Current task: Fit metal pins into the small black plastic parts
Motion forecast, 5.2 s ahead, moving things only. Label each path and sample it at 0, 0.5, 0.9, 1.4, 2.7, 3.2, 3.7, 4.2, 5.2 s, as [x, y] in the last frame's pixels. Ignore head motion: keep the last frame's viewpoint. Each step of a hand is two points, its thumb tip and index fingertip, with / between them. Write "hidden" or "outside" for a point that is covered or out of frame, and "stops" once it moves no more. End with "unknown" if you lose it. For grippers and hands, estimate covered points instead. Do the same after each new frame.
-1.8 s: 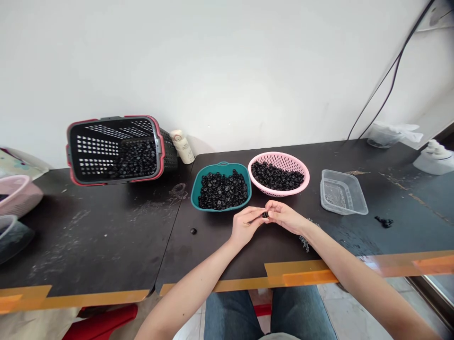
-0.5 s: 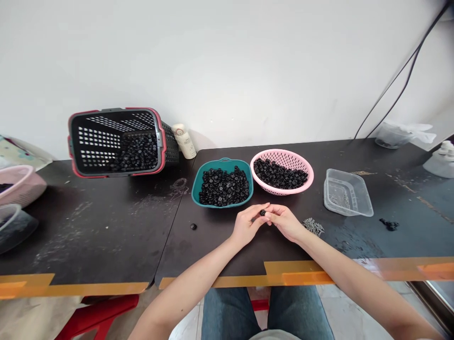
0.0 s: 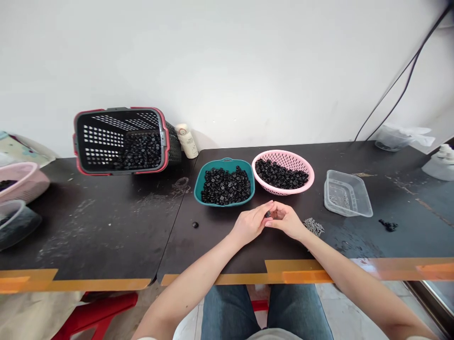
small black plastic wheel assembly: [268, 214] [265, 215] hidden hidden [199, 225] stops
left hand: [268, 219]/[274, 205] [267, 219]/[273, 207] [265, 214]/[269, 204] [210, 229]/[213, 224] [265, 204]/[261, 203] [261, 203]/[263, 215] [265, 209]/[265, 204] [267, 212]/[264, 207] [267, 209]/[267, 209]
right hand: [266, 225]/[269, 217] [264, 223]/[269, 220] [277, 204]/[272, 201] [296, 224]/[295, 219] [298, 218]/[295, 218] [272, 201]/[270, 201] [269, 207]/[267, 203] [269, 210]/[269, 210] [269, 208]/[266, 208]

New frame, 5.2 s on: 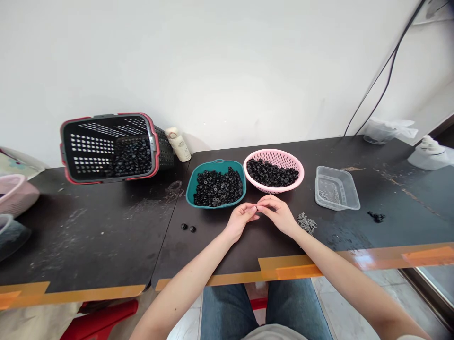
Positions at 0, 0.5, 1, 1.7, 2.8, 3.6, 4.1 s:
small black plastic cap: hidden hidden hidden [256, 193] [253, 203] stops
right hand: [259, 208]/[257, 208] [259, 211]/[255, 206] [263, 177]/[259, 175] [257, 198]/[260, 190] [256, 209]/[252, 202] stops

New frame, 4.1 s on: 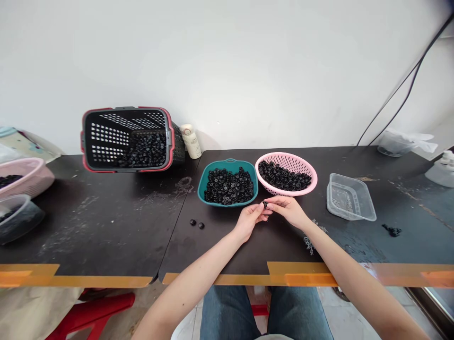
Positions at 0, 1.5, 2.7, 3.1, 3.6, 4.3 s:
left hand: [264, 204]/[269, 209] [264, 204]/[268, 211] [269, 215]/[268, 200] [267, 213]/[268, 205] [267, 213]/[267, 204] [266, 213]/[262, 202]

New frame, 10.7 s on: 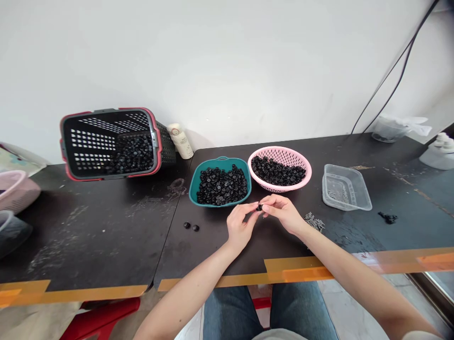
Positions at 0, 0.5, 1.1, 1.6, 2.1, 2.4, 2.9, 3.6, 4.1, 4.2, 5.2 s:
left hand: [258, 213]/[258, 207] [257, 211]/[258, 202] [257, 210]/[259, 200] [260, 212]/[260, 200] [259, 211]/[260, 200] [258, 211]/[260, 200] [259, 210]/[259, 202] [261, 213]/[261, 203] [260, 212]/[265, 201] [259, 212]/[263, 205] [259, 211]/[263, 216]
right hand: [264, 208]/[265, 207] [264, 207]/[262, 203] [263, 207]/[264, 205] [264, 208]/[262, 204] [264, 208]/[263, 205] [262, 208]/[263, 203] [263, 207]/[262, 203] [264, 207]/[275, 203] [263, 212]/[267, 205] [263, 208]/[261, 203] [258, 216]/[255, 210]

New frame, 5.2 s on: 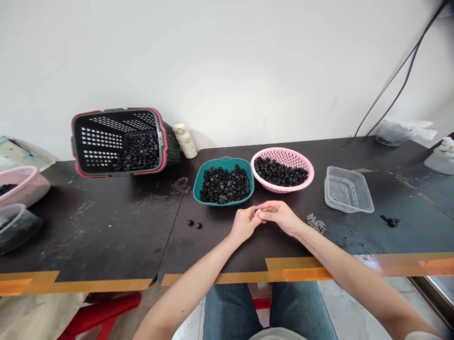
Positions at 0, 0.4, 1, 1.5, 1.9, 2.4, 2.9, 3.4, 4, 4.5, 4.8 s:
small black plastic wheel: [256, 212] [261, 210] [238, 218] [220, 223] [208, 227] stops
small black plastic cap: [261, 210] [261, 210] [238, 218] [220, 223] [208, 227] stops
metal pin: hidden hidden hidden hidden hidden [285, 203] [265, 201] [265, 203] hidden hidden hidden
left hand: [261, 210]/[265, 215] [257, 209]/[265, 206] [221, 199]/[221, 196] [221, 193]/[221, 193] [282, 211]/[278, 213] [263, 204]/[266, 203] [262, 201]/[265, 203] [264, 203]/[264, 205] [263, 201]/[266, 203] [265, 206]/[267, 204] [262, 203]/[264, 202]
right hand: [260, 215]/[257, 209] [263, 212]/[260, 209] [214, 230]/[210, 226] [280, 217]/[279, 216] [301, 220]/[304, 220] [286, 203]/[286, 205] [269, 203]/[266, 200] [270, 205]/[265, 204] [273, 180]/[271, 178] [268, 173]/[266, 172] [271, 199]/[269, 189]

